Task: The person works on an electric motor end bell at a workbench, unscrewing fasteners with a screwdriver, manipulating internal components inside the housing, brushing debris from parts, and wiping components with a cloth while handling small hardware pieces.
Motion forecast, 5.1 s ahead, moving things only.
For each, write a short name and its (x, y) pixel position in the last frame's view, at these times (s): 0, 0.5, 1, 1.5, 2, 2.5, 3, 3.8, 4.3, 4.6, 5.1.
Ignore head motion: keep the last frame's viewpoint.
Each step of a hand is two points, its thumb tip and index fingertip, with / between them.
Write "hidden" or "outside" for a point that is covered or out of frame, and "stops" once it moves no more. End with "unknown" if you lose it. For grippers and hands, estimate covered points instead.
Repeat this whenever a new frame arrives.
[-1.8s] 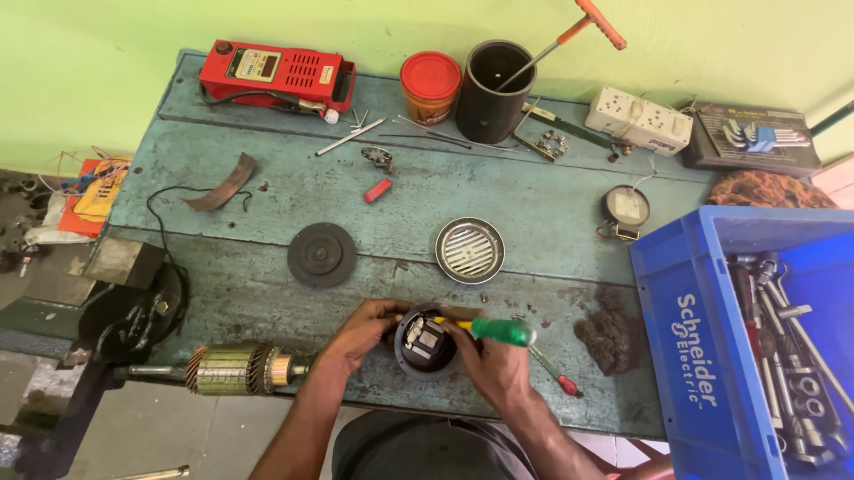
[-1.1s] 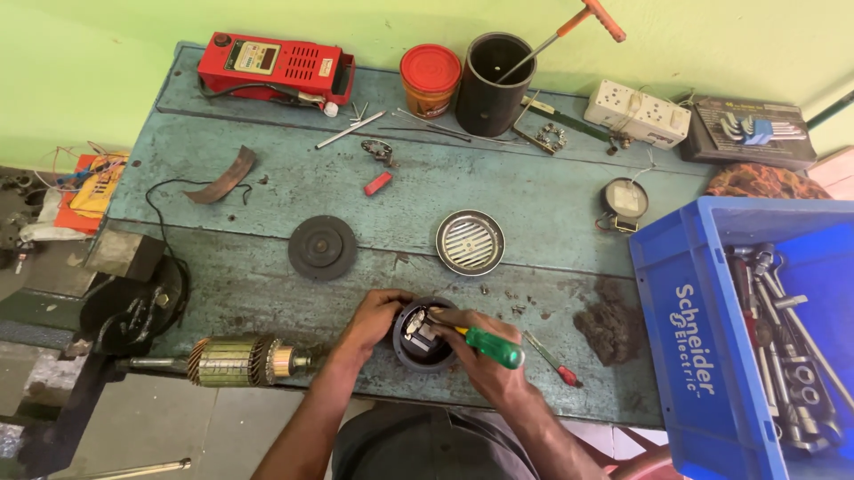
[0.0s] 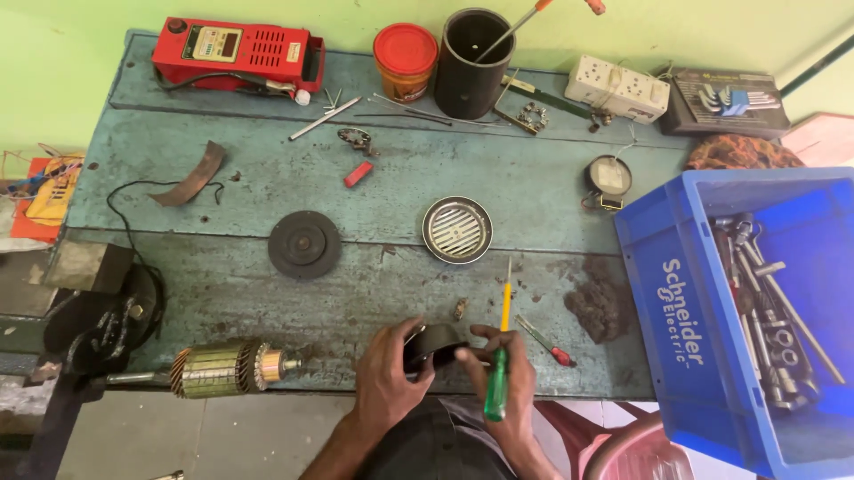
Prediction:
black round motor end bell housing: (434, 347) (432, 352) (435, 372) (440, 372) (440, 370) (429, 350) (420, 334) (435, 342) stops
screwdriver with green handle and yellow shaft: (503, 336) (479, 324) (481, 352) (477, 357) (489, 352) (518, 335) (558, 285) (536, 271) stops
small silver spanner: hidden hidden (403, 365) (424, 362) (419, 361) hidden hidden (456, 322) (486, 336) (475, 338) (473, 337)
left hand: (428, 359)/(417, 316) (426, 365)/(418, 325) (406, 366)/(413, 353) (420, 373)/(411, 367) (415, 361)/(416, 356) (423, 372)/(413, 331) (389, 358)/(408, 314) (415, 370)/(427, 317) (427, 360)/(431, 318) (439, 357)/(436, 320) (443, 362)/(441, 323)
right hand: (460, 352)/(490, 349) (462, 366)/(459, 354) (458, 391)/(465, 390) (458, 396)/(461, 390) (466, 390)/(470, 386) (509, 369)/(503, 359) (546, 322)/(545, 298) (456, 344)/(457, 330) (492, 332)/(476, 334) (478, 335)/(465, 338) (474, 331)/(469, 344)

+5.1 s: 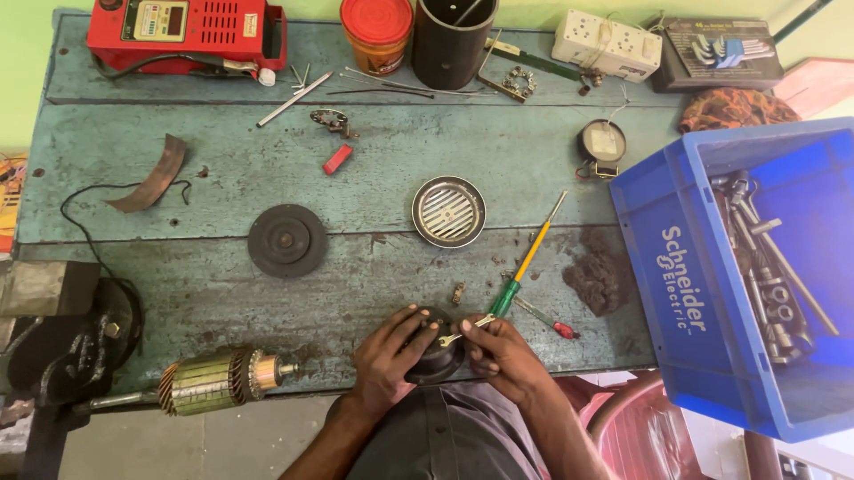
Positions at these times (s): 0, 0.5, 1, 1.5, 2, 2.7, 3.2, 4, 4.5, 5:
black round motor end bell housing: (430, 345) (430, 343) (425, 339) (428, 340) (434, 332) (412, 289) (398, 293) (395, 297) (398, 304) (397, 294)
screwdriver with green handle and yellow shaft: (528, 257) (528, 257) (528, 257) (528, 257) (528, 257) (537, 257) (530, 257) (402, 288) (406, 286) (404, 278)
small silver spanner: (467, 329) (444, 366) (473, 327) (471, 336) (471, 315) (387, 238) (353, 247) (363, 256) (365, 261) (341, 270)
left hand: (438, 360)/(434, 323) (433, 349)/(430, 318) (432, 347)/(426, 315) (433, 350)/(428, 316) (426, 343)/(441, 305) (417, 280)/(395, 255) (355, 251)/(369, 260) (363, 262)/(362, 264) (365, 268)/(366, 258) (351, 279)/(353, 277)
right hand: (468, 324)/(464, 337) (440, 364)/(440, 351) (479, 327)/(466, 325) (472, 337)/(466, 331) (452, 314)/(450, 307) (508, 257)/(513, 245) (519, 284)/(537, 242) (402, 321)/(412, 303) (409, 315)/(418, 292) (396, 306)/(409, 283)

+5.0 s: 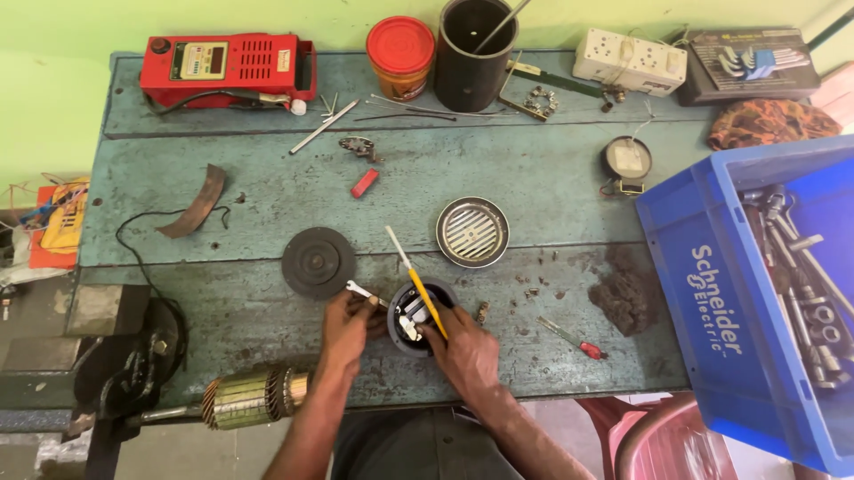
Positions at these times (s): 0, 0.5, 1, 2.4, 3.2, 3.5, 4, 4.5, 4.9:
black round motor end bell housing: (420, 317) (434, 321) (428, 315) (426, 319) (429, 301) (433, 294) (429, 299) (432, 291) (432, 291)
screwdriver with green handle and yellow shaft: (427, 301) (440, 304) (483, 354) (464, 350) (486, 348) (484, 336) (477, 335) (498, 351) (487, 404)
small silver spanner: (366, 293) (375, 300) (380, 282) (383, 289) (398, 269) (402, 258) (399, 262) (392, 261) (370, 339)
left hand: (375, 302)/(378, 299) (388, 301)/(390, 305) (408, 298)/(390, 279) (384, 285)/(392, 297) (399, 265)/(407, 274) (401, 257)/(407, 262) (399, 260)/(406, 264) (396, 257)/(395, 267) (455, 385)/(455, 356)
right hand: (420, 329)/(432, 306) (432, 335)/(447, 311) (511, 413)/(512, 366) (494, 392)/(496, 366) (526, 411)/(511, 363) (520, 398)/(500, 350) (496, 365)/(490, 344) (528, 401)/(525, 366) (501, 433)/(501, 390)

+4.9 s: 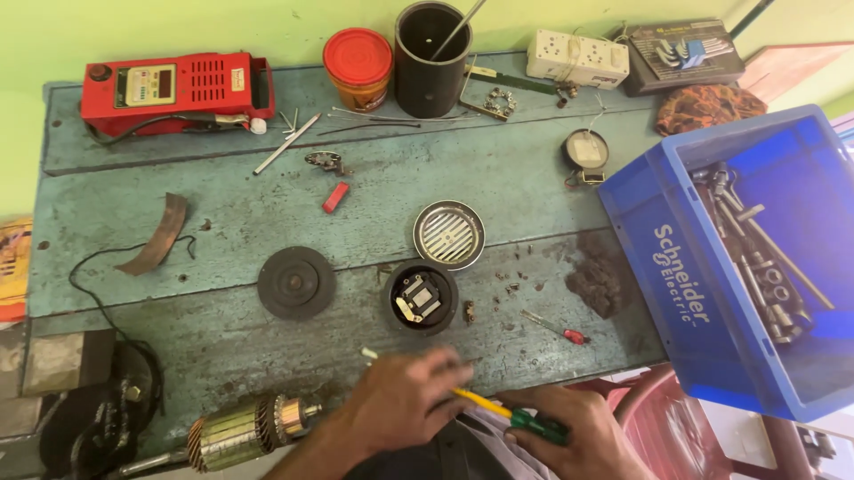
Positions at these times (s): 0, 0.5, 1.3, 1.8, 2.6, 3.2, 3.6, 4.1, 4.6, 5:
black round motor end bell housing: (420, 297) (420, 297) (420, 297) (420, 297) (423, 301) (436, 320) (434, 338) (436, 358) (426, 363) (426, 362)
screwdriver with green handle and yellow shaft: (492, 407) (372, 305) (382, 330) (410, 337) (472, 251) (468, 272) (467, 303) (482, 356) (471, 365) (465, 364)
small silver spanner: (372, 356) (381, 366) (383, 366) (384, 366) (383, 371) (366, 324) (391, 325) (373, 342) (393, 351) (392, 349)
left hand: (463, 392)/(460, 363) (386, 312)/(390, 301) (392, 335)/(398, 320) (427, 346)/(424, 336) (378, 364)/(378, 327) (364, 326)/(374, 314) (385, 330)/(385, 319) (363, 346)/(365, 336) (374, 374)/(385, 356) (372, 379)/(391, 353)
right hand: (511, 434)/(505, 391) (519, 388)/(519, 355) (505, 414)/(485, 379) (464, 395)/(466, 362) (456, 295)/(473, 276) (463, 314)/(472, 306) (464, 337)/(479, 339) (479, 364)/(481, 354) (472, 359)/(472, 353) (476, 367)/(471, 350)

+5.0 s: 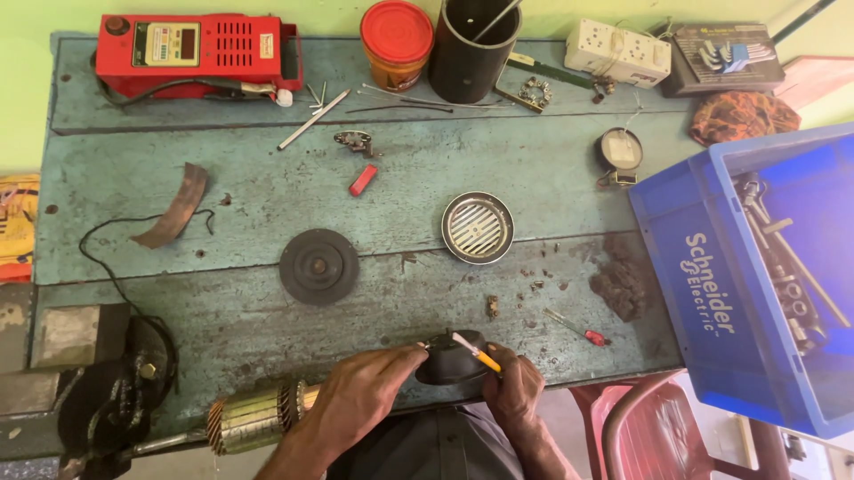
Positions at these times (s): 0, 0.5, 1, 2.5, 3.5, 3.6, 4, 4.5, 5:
black round motor end bell housing: (452, 359) (451, 343) (449, 340) (447, 330) (453, 329) (452, 329) (443, 319) (445, 324) (438, 321)
screwdriver with green handle and yellow shaft: (487, 360) (475, 332) (467, 309) (437, 275) (444, 277) (441, 278) (493, 284) (513, 395) (486, 387)
small silver spanner: (420, 345) (412, 333) (389, 333) hidden (400, 332) (401, 336) (395, 341) (402, 357) (401, 355)
left hand: (398, 374)/(420, 349) (402, 345)/(416, 328) (400, 335)/(409, 322) (431, 372)/(407, 338) (415, 360)/(408, 333) (421, 369)/(405, 334) (428, 363)/(416, 340) (437, 368)/(424, 343) (435, 367)/(423, 345)
right hand: (497, 362)/(494, 346) (482, 344)/(485, 339) (476, 332)/(483, 324) (466, 300)/(461, 282) (469, 303)/(468, 280) (467, 302)/(468, 279) (508, 339)/(517, 307) (571, 459)/(545, 412) (533, 448)/(515, 395)

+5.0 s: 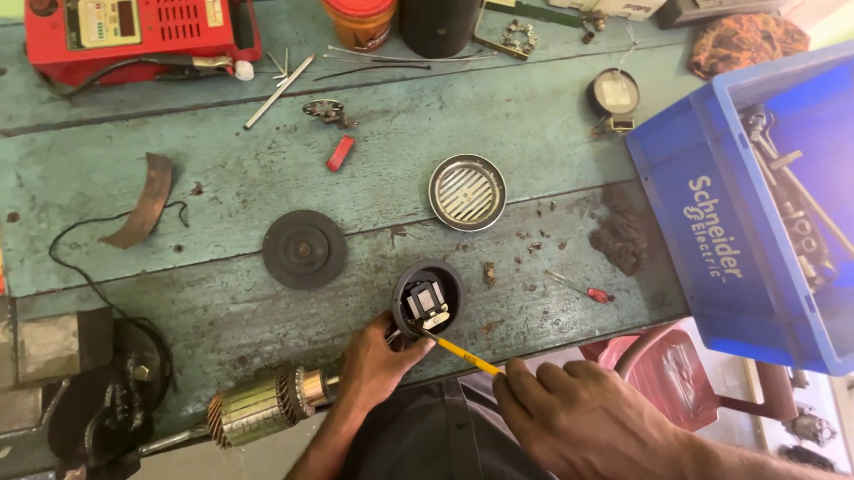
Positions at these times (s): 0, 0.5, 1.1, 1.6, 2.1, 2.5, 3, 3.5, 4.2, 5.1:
black round motor end bell housing: (428, 299) (425, 300) (426, 301) (443, 293) (444, 291) (448, 290) (448, 290) (449, 286) (446, 277) (439, 268)
screwdriver with green handle and yellow shaft: (483, 365) (476, 371) (469, 367) (484, 353) (476, 340) (477, 344) (480, 336) (480, 319) (487, 314) (419, 262)
small silver spanner: (394, 335) (390, 339) (391, 338) (411, 324) (415, 328) (417, 328) (419, 323) (420, 326) hidden hidden
left hand: (430, 344)/(415, 322) (430, 340)/(413, 322) (426, 343)/(414, 321) (407, 318)/(419, 337) (415, 321)/(419, 339) (420, 317)/(425, 330) (415, 314)/(428, 320) (416, 314)/(427, 319) (414, 309)/(425, 316) (408, 300)/(419, 305)
right hand: (534, 424)/(513, 372) (534, 431)/(509, 386) (502, 425)/(494, 377) (552, 407)/(509, 353) (550, 410)/(510, 340) (549, 423)/(514, 354) (546, 398)/(506, 334) (546, 360)/(512, 321) (552, 352)/(510, 311) (445, 307)/(444, 243)

